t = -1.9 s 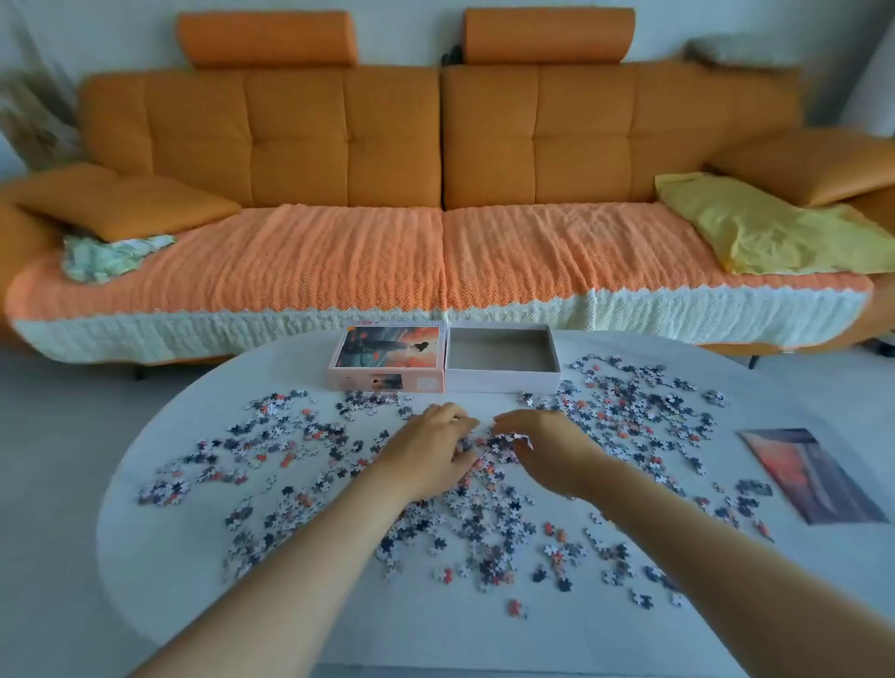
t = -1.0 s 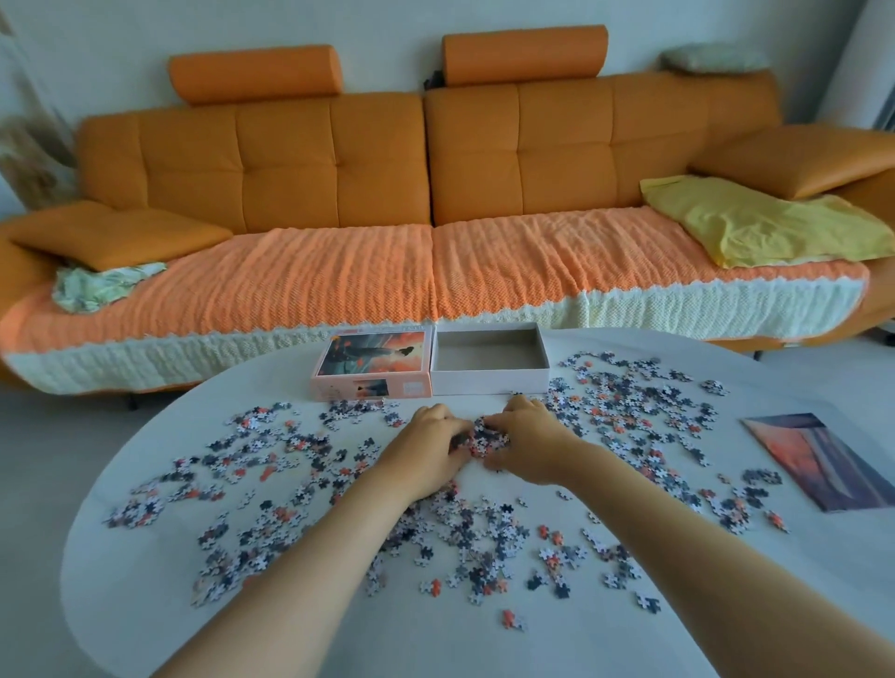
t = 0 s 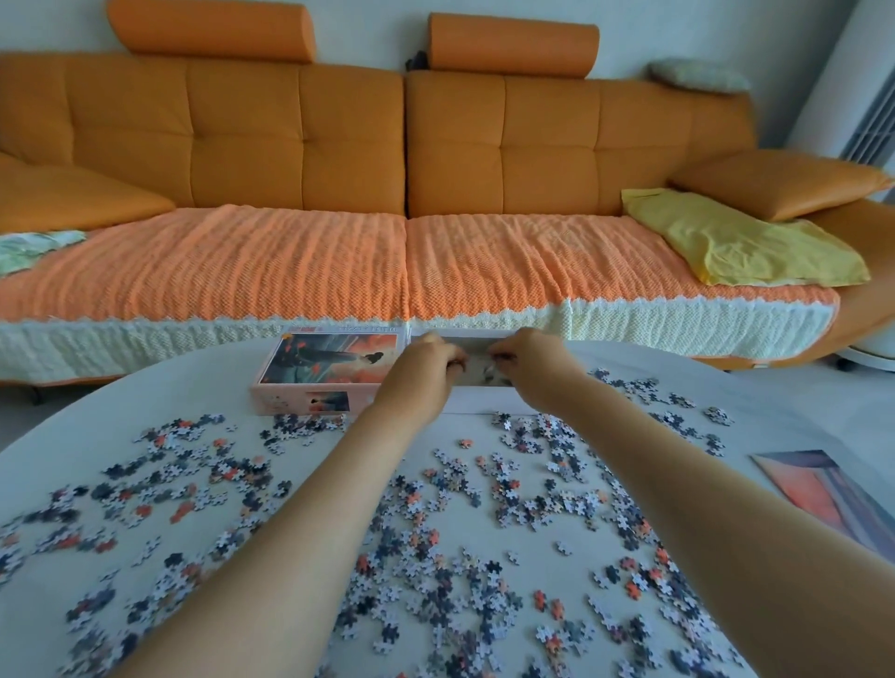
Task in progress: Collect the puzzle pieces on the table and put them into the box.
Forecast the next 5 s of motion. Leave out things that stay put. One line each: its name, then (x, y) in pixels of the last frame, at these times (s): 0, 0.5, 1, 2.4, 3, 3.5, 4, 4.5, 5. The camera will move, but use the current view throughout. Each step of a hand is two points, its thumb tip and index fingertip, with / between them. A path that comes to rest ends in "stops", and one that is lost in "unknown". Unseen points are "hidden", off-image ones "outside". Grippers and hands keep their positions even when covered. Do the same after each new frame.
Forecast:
open white puzzle box tray: (475, 369) (473, 370) (477, 395) stops
handful of puzzle pieces: (480, 369) (490, 401) (490, 401) (490, 401) hidden hidden hidden hidden hidden
handful of puzzle pieces: hidden hidden (508, 478) (484, 427) (481, 400) hidden hidden hidden hidden
left hand: (453, 364)/(465, 355) (463, 390)/(474, 378) (463, 447)/(479, 419) (471, 441)/(477, 431) (464, 397)/(461, 404) (415, 428)/(427, 417) (415, 516)/(415, 464) (435, 528)/(415, 450) (429, 514)/(425, 497)
right hand: (504, 357)/(490, 360) (513, 386)/(483, 377) (534, 434)/(508, 435) (497, 442)/(497, 435) (500, 388)/(483, 389) (478, 436)/(451, 438) (468, 494)/(441, 481) (453, 520)/(465, 451) (428, 522)/(430, 496)

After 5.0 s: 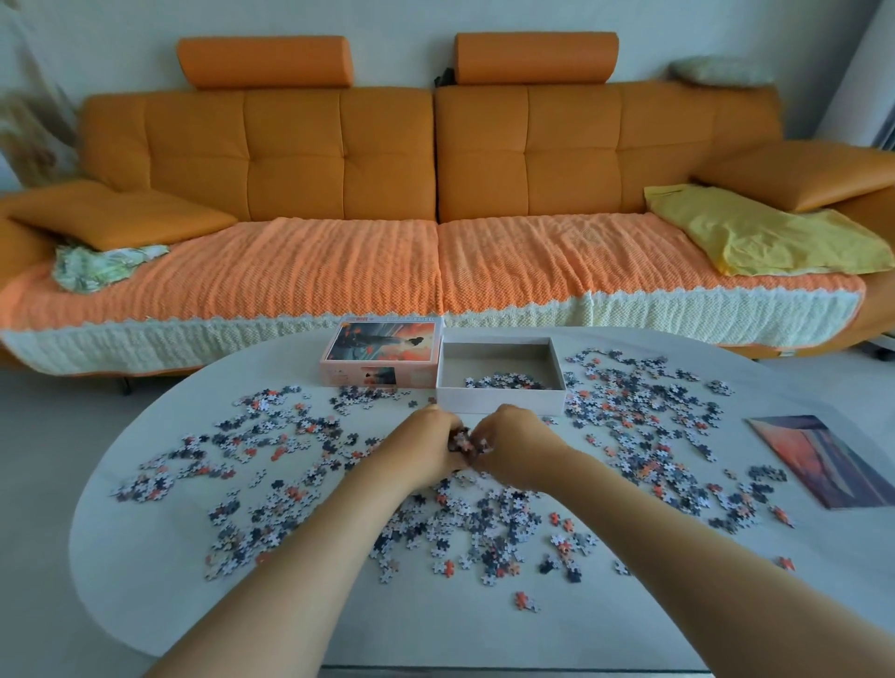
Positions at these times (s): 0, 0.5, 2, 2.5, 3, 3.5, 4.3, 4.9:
handful of puzzle pieces: (468, 443) (478, 415) (507, 380) hidden hidden hidden hidden hidden
handful of puzzle pieces: hidden hidden hidden (554, 461) (530, 467) (514, 457) (504, 443) (499, 376)
left hand: (467, 457)/(463, 445) (481, 431)/(472, 416) (507, 454)/(504, 422) (546, 469)/(535, 415) (524, 483)/(518, 426) (510, 470)/(498, 421) (491, 451)/(492, 440) (488, 374)/(492, 360)
right hand: (466, 462)/(467, 445) (495, 432)/(494, 427) (540, 435)/(514, 429) (578, 452)/(568, 421) (557, 466)/(542, 428) (527, 467)/(528, 425) (521, 443)/(503, 442) (529, 367)/(508, 353)

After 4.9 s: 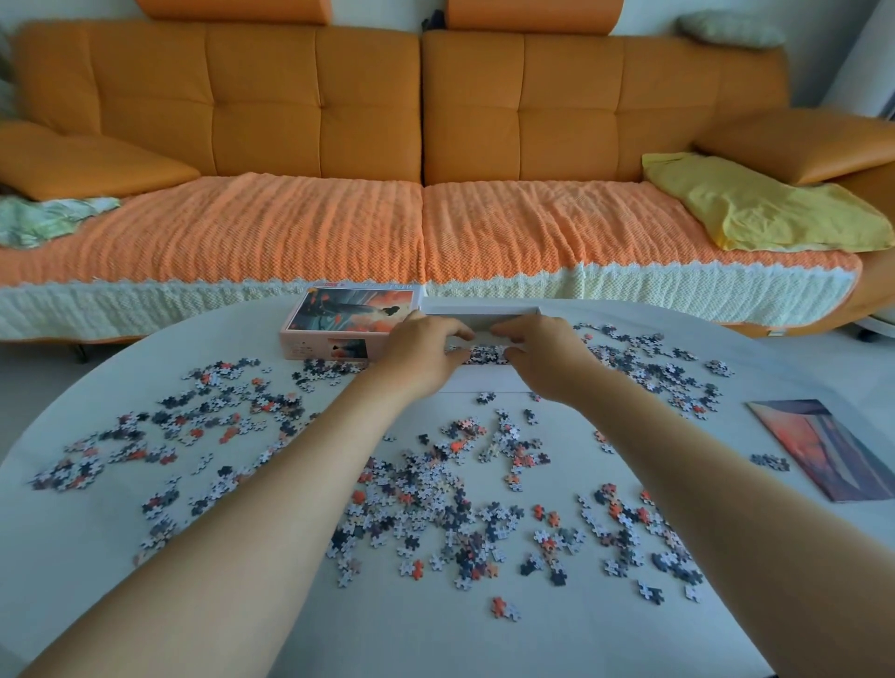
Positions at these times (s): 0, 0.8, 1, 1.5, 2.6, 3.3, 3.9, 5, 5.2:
handful of puzzle pieces: (496, 438) (500, 441) (488, 439) (470, 444) (465, 430) (480, 350) hidden hidden hidden
handful of puzzle pieces: hidden hidden hidden (326, 375) (326, 375) (326, 375) (329, 377) (350, 427) (337, 430)
left hand: (471, 350)/(475, 334) (483, 440)/(498, 432) (467, 456)/(479, 400) (445, 479)/(443, 409) (456, 436)/(458, 425) (469, 353)/(478, 337) (319, 392)/(324, 358) (343, 435)/(366, 409) (334, 428)/(333, 376)
right hand: (516, 342)/(493, 326) (539, 422)/(499, 406) (526, 446)/(506, 410) (508, 466)/(486, 402) (462, 447)/(469, 430) (500, 341)/(484, 341) (354, 399)/(344, 376) (381, 412)/(362, 414) (365, 406)/(349, 371)

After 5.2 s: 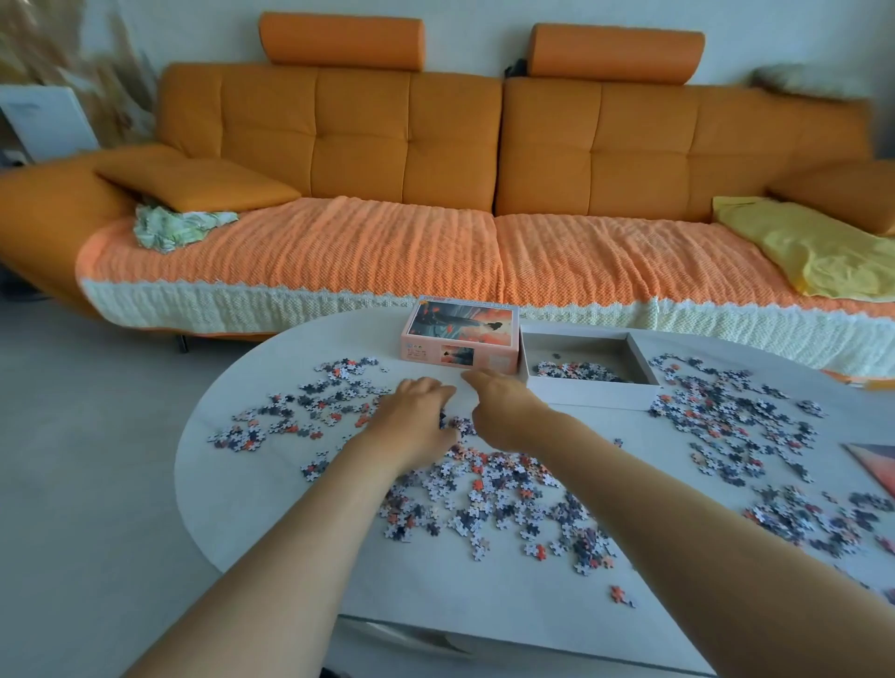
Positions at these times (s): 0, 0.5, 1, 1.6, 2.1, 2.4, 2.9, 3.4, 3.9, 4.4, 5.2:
open white puzzle box tray: (586, 368) (586, 368) (586, 368) (586, 368) (588, 373) (597, 389) stops
handful of puzzle pieces: (459, 425) (515, 449) (562, 453) (561, 442) (585, 381) hidden hidden hidden hidden hidden hidden
handful of puzzle pieces: hidden hidden hidden hidden (574, 461) (574, 461) (561, 458) (562, 456) (580, 373) (580, 391) hidden
handful of puzzle pieces: hidden hidden hidden hidden hidden hidden hidden hidden (564, 464) (564, 464) (544, 464)
left hand: (458, 422)/(454, 378) (519, 469)/(514, 409) (557, 471)/(536, 413) (577, 458)/(568, 430) (564, 405)/(559, 375) (564, 418)/(565, 398) (554, 467)/(561, 439) (565, 467)/(564, 449) (577, 370)/(574, 363) (559, 377)/(567, 361) (543, 471)/(537, 432)
right hand: (483, 406)/(466, 375) (560, 436)/(521, 427) (620, 459)/(596, 431) (617, 421)/(570, 422) (633, 403)/(593, 379) (620, 421)/(592, 394) (571, 468)/(565, 463) (577, 464)/(566, 457) (607, 380)/(599, 378) (622, 374)/(594, 375) (577, 454)/(542, 433)

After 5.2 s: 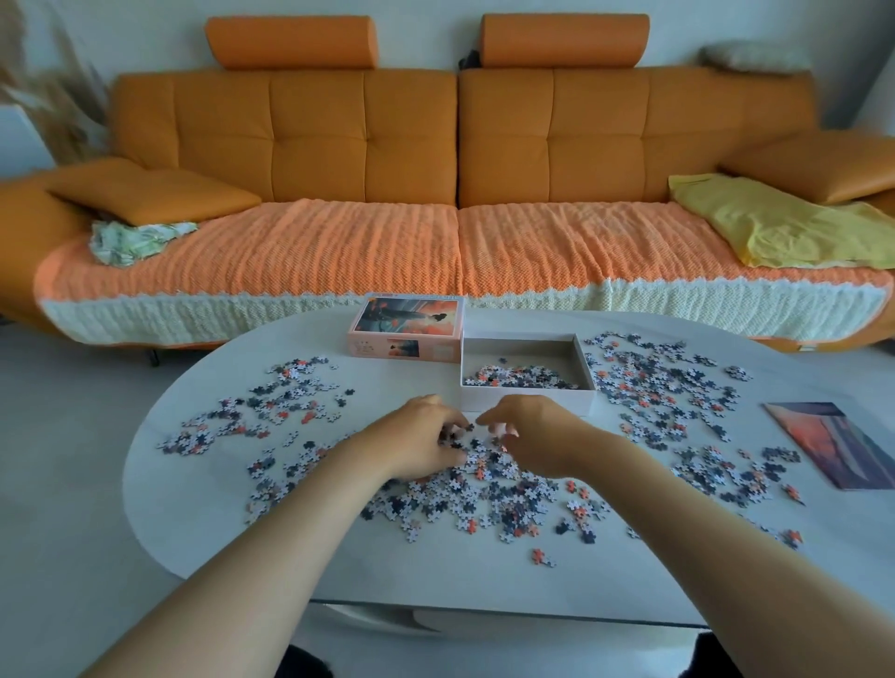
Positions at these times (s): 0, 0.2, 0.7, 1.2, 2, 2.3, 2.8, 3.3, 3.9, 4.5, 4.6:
handful of puzzle pieces: (478, 445) (481, 452) (481, 440) (483, 436) (511, 371) hidden hidden hidden hidden hidden hidden
handful of puzzle pieces: hidden hidden hidden hidden (496, 436) (496, 436) (490, 435) (487, 440) (480, 436) (513, 350) (514, 370)
left hand: (474, 450)/(472, 415) (453, 474)/(449, 410) (479, 459)/(479, 427) (472, 438)/(479, 426) (508, 375)/(507, 359) (495, 373)/(497, 376) (486, 447)/(495, 416) (478, 452)/(482, 413) (477, 444)/(481, 429) (512, 357)/(516, 343) (510, 366)/(510, 342)
right hand: (507, 432)/(476, 415) (510, 469)/(509, 408) (484, 464)/(492, 439) (485, 454)/(482, 427) (529, 368)/(520, 363) (516, 374)/(497, 375) (519, 432)/(490, 418) (497, 459)/(500, 412) (495, 444)/(489, 435) (531, 356)/(528, 354) (530, 364)/(523, 364)

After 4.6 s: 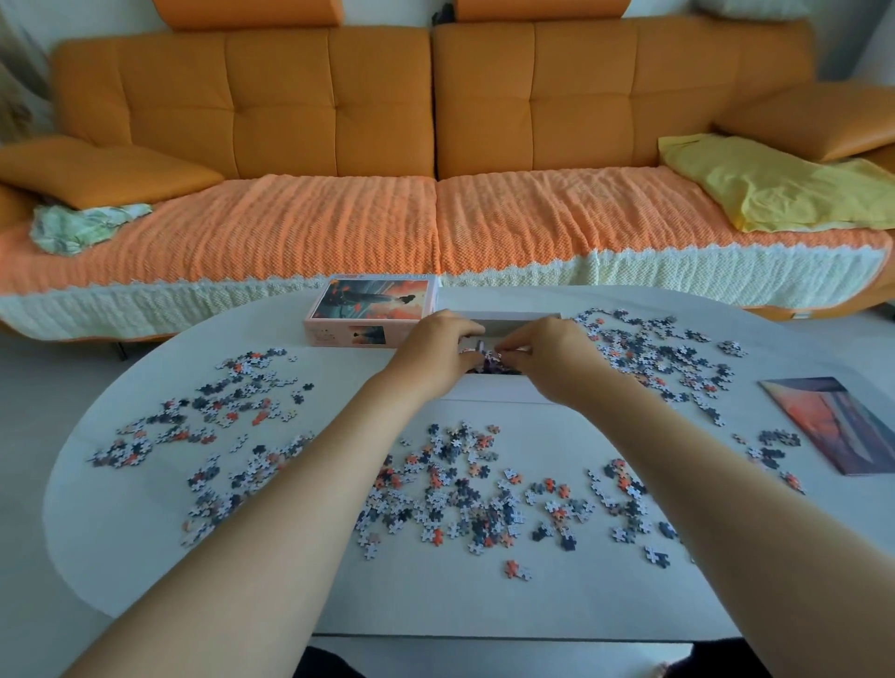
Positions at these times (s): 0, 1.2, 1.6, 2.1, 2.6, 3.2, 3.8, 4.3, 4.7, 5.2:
handful of puzzle pieces: (208, 404) (197, 405) (234, 403) (336, 434) (410, 440) (457, 430) (471, 391) (485, 359) hidden hidden
handful of puzzle pieces: hidden hidden hidden hidden hidden hidden hidden (471, 457) (471, 457) (467, 438)
left hand: (482, 352)/(482, 325) (207, 421)/(170, 381) (245, 407)/(221, 362) (350, 443)/(332, 384) (405, 452)/(393, 390) (454, 447)/(459, 397) (464, 394)/(472, 384) (468, 354)/(471, 337) (477, 434)/(480, 407) (468, 443)/(470, 393)
right hand: (504, 349)/(497, 350) (217, 401)/(215, 353) (241, 399)/(222, 372) (337, 434)/(332, 392) (441, 434)/(412, 414) (462, 448)/(465, 402) (483, 404)/(480, 397) (507, 346)/(497, 346) (486, 442)/(477, 406) (476, 464)/(482, 403)

